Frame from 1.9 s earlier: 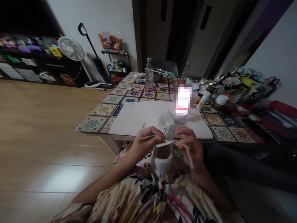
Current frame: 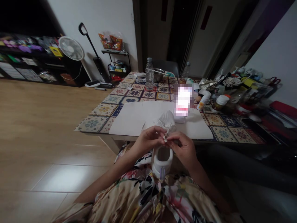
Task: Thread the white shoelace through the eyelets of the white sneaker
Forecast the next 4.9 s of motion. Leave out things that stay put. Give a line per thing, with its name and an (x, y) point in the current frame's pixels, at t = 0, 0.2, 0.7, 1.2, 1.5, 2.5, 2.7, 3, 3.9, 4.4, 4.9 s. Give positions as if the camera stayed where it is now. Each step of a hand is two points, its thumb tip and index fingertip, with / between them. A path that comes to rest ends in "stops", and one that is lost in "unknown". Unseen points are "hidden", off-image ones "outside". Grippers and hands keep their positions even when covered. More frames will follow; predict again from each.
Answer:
white shoelace: (166, 138) (167, 138) (167, 138) (167, 137) (167, 138) (165, 140) (166, 141) (168, 144) (166, 144) stops
left hand: (167, 143)/(166, 137) (169, 142)/(165, 141) (170, 143)/(164, 142) (169, 141)/(166, 140) (168, 139)/(165, 140) (162, 133)/(159, 133) (164, 144)/(164, 140) (165, 144)/(165, 143) (165, 146)/(164, 146) (167, 143)/(163, 145) (145, 143)/(143, 149)
right hand: (167, 141)/(166, 142) (167, 141)/(167, 142) (171, 137)/(170, 139) (168, 140)/(166, 140) (166, 144)/(165, 142) (168, 145)/(168, 145) (168, 146)/(168, 149) (184, 191)/(185, 191) (171, 144)/(166, 147) (169, 147)/(169, 149) (179, 148)/(176, 151)

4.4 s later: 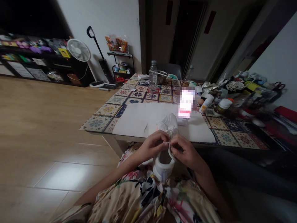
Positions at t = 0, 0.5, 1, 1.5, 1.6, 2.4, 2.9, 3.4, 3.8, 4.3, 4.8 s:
white shoelace: (169, 144) (168, 146) (168, 142) (169, 142) (169, 142) (172, 149) (171, 152) (167, 148) (171, 148) (169, 145) (168, 142)
left hand: (169, 145)/(166, 147) (149, 144)/(146, 150) (132, 150)/(130, 150) (129, 154)/(127, 161) (136, 157)/(135, 164) (173, 156)/(166, 152) (172, 155)/(171, 156) (169, 152)/(172, 150) (167, 149)/(169, 151) (165, 145)/(163, 146) (145, 125)/(141, 126)
right hand: (171, 149)/(171, 151) (182, 150)/(179, 153) (191, 149)/(184, 153) (209, 143)/(203, 154) (209, 140)/(203, 151) (175, 154)/(171, 157) (178, 151)/(174, 157) (173, 154)/(169, 152) (174, 154)/(172, 155) (174, 151)/(174, 155) (197, 135)/(200, 142)

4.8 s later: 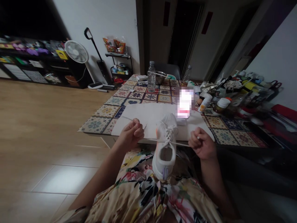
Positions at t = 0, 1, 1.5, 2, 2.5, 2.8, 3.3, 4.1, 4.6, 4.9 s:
left hand: (144, 125)/(141, 126) (157, 143)/(155, 147) (169, 147)/(168, 150) (170, 144)/(168, 137) (172, 144)/(166, 143) (170, 142)/(165, 141) (171, 140)/(166, 143) (164, 131)/(162, 134) (163, 139)/(161, 138) (165, 151)/(167, 146)
right hand: (196, 134)/(199, 141) (181, 147)/(178, 149) (171, 139)/(168, 140) (170, 142)/(171, 142) (173, 139)/(173, 141) (170, 142)/(168, 139) (169, 144)/(168, 144) (167, 153)/(168, 155) (166, 150)/(167, 143) (167, 145)/(165, 140)

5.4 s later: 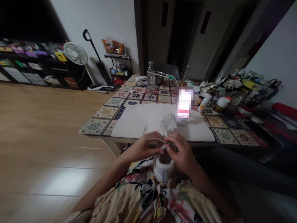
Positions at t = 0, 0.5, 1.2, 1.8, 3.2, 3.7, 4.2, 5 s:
white shoelace: (165, 144) (171, 149) (167, 147) (168, 143) (170, 153) (174, 151) (169, 149) (166, 142)
left hand: (165, 153)/(167, 147) (166, 151)/(167, 149) (159, 155)/(157, 159) (118, 153)/(121, 164) (174, 158)/(170, 157) (174, 161)/(171, 163) (170, 150)/(166, 151) (138, 122)/(135, 124)
right hand: (167, 145)/(162, 141) (182, 183)/(178, 175) (171, 148)/(168, 149) (217, 142)/(208, 143) (173, 156)/(169, 159) (183, 149)/(184, 149) (172, 154)/(169, 152) (206, 134)/(203, 139)

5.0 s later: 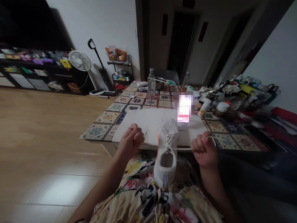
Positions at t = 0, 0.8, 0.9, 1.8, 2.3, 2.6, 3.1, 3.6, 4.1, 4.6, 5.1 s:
left hand: (140, 127)/(137, 129) (152, 145)/(150, 148) (152, 145)/(149, 148) (160, 141)/(157, 144) (161, 142)/(159, 145) (161, 142)/(160, 145) (165, 145)/(164, 149) (168, 146)/(167, 139) (170, 146)/(165, 145) (168, 147)/(165, 145) (168, 144)/(164, 147)
right hand: (207, 139)/(204, 145) (178, 149)/(178, 151) (178, 150)/(180, 154) unknown

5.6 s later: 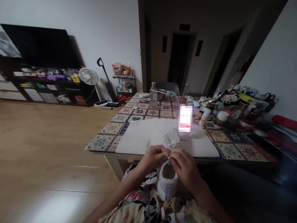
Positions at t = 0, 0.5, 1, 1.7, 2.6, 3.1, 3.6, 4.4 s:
white shoelace: (168, 156) (168, 156) (169, 158) (174, 165) (171, 165) (173, 159) (175, 158) (185, 161)
white sneaker: (168, 164) (168, 164) (170, 164) (171, 163) (170, 165) (171, 165) (173, 164) (179, 154)
left hand: (172, 155)/(166, 158) (169, 148)/(165, 152) (170, 155)/(168, 156) (172, 163)/(172, 162) (171, 167)/(168, 168) (141, 164)/(141, 173) (149, 188)/(142, 193) (183, 167)/(181, 169)
right hand: (171, 159)/(166, 159) (170, 169)/(171, 171) (170, 165)/(171, 167) (190, 176)/(188, 185) (177, 170)/(178, 171) (215, 153)/(209, 156) (194, 158)/(193, 157) (189, 159)/(187, 165)

